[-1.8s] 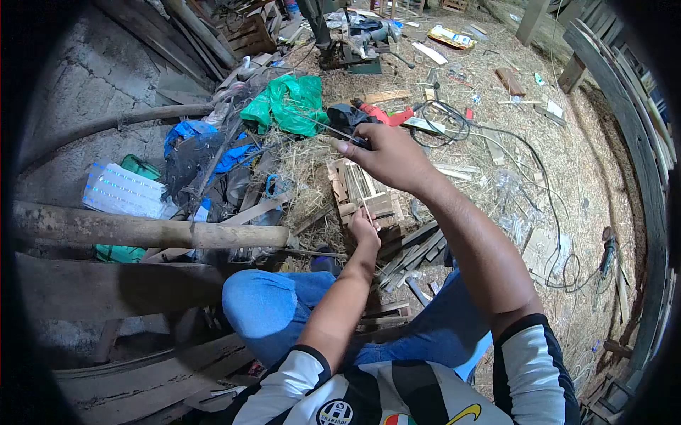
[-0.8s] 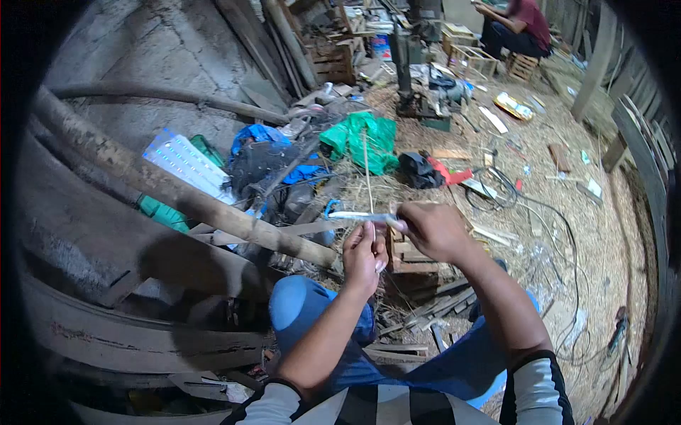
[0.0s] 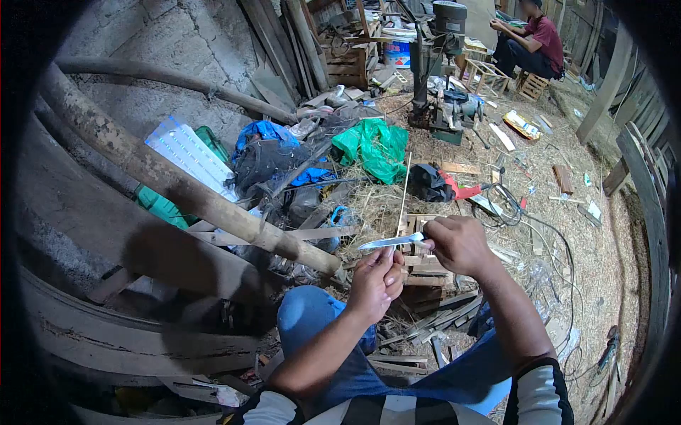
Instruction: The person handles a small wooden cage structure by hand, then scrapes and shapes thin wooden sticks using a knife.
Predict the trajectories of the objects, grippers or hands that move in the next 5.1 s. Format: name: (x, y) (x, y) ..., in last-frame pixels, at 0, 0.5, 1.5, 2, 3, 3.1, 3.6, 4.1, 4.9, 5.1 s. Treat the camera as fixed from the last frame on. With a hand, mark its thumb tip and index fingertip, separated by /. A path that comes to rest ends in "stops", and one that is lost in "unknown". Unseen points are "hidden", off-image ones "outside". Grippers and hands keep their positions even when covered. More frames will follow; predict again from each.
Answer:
knife with steel blade: (404, 240) (397, 251) (394, 257) (399, 253) (468, 184) (435, 213) (388, 261) (396, 260) (435, 213) (423, 227)
thin wooden stick: (402, 204) (396, 204) (407, 214) (403, 212) (412, 223) (403, 218) (400, 215) (411, 221) (406, 235) (416, 237)
left hand: (386, 248)/(399, 258) (386, 254)/(400, 260) (395, 262)/(409, 265) (390, 260)/(404, 271) (393, 267)/(403, 281) (389, 264)/(401, 277) (384, 263)/(394, 277) (392, 269)/(398, 284) (389, 273)/(395, 290) (396, 275)/(401, 292)
right hand: (427, 241)/(434, 232) (419, 259)/(425, 248) (420, 265)/(423, 254) (424, 260)/(428, 250) (474, 198)/(480, 196) (452, 223)/(457, 218) (415, 266)/(419, 256) (422, 259)/(429, 252) (451, 226)/(457, 222) (441, 236)/(444, 229)

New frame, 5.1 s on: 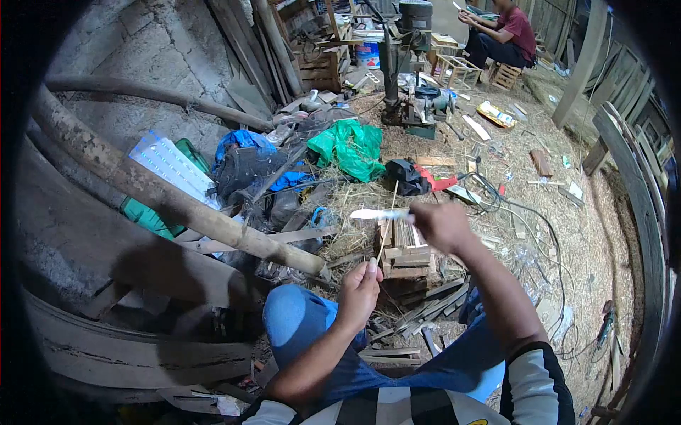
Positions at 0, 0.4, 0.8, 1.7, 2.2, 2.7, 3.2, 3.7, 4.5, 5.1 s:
knife with steel blade: (395, 215) (407, 198) (392, 214) (369, 250) (365, 255) (372, 246) (397, 205) (429, 179) (394, 208) (375, 236)
thin wooden stick: (387, 224) (390, 227) (393, 227) (368, 208) (373, 211) (380, 215) (384, 219) (379, 215) (390, 213) (374, 209)
left hand: (372, 262)/(379, 278) (373, 264)/(381, 282) (376, 264)/(381, 281) (359, 256)/(372, 267) (358, 258)/(369, 269) (364, 261)/(371, 275) (367, 262)/(371, 274) (363, 261)/(367, 267) (375, 260)/(385, 261) (361, 257)/(374, 261)
right hand: (412, 222)/(415, 215) (424, 206)/(429, 202) (418, 212)/(424, 207) (394, 254)/(397, 244) (387, 259)/(396, 251) (397, 243)/(405, 239) (413, 217)/(420, 212) (431, 193)/(437, 195) (404, 215)/(409, 217) (396, 239)/(404, 234)

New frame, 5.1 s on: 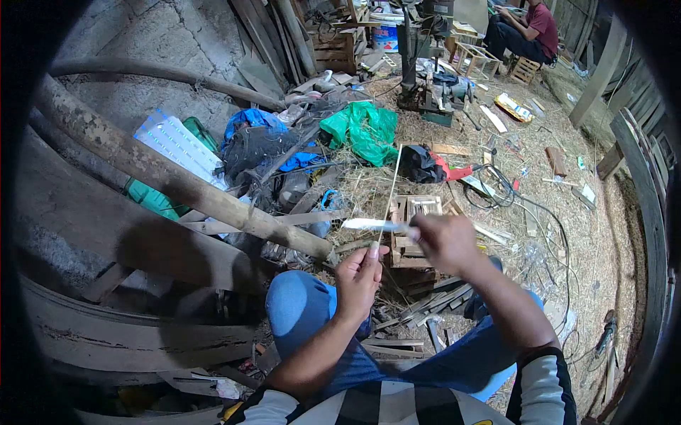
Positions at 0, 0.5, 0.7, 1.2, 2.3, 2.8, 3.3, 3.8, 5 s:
knife with steel blade: (390, 226) (389, 232) (390, 230) (394, 224) (382, 239) (387, 231) (409, 206) (399, 215) (394, 220)
left hand: (374, 248)/(388, 252) (377, 250)/(389, 253) (377, 248)/(389, 251) (379, 251)/(389, 255) (374, 248)/(386, 247) (376, 247)/(386, 246) (371, 248)/(377, 243) (375, 249)/(378, 244) (378, 246)/(384, 243)
right hand: (412, 231)/(421, 226) (410, 234)/(421, 231) (408, 235)/(421, 232) (415, 228)/(427, 224) (403, 247)/(409, 236) (408, 236)/(416, 229) (422, 219)/(432, 216) (416, 224)/(426, 221) (411, 228)/(425, 226)

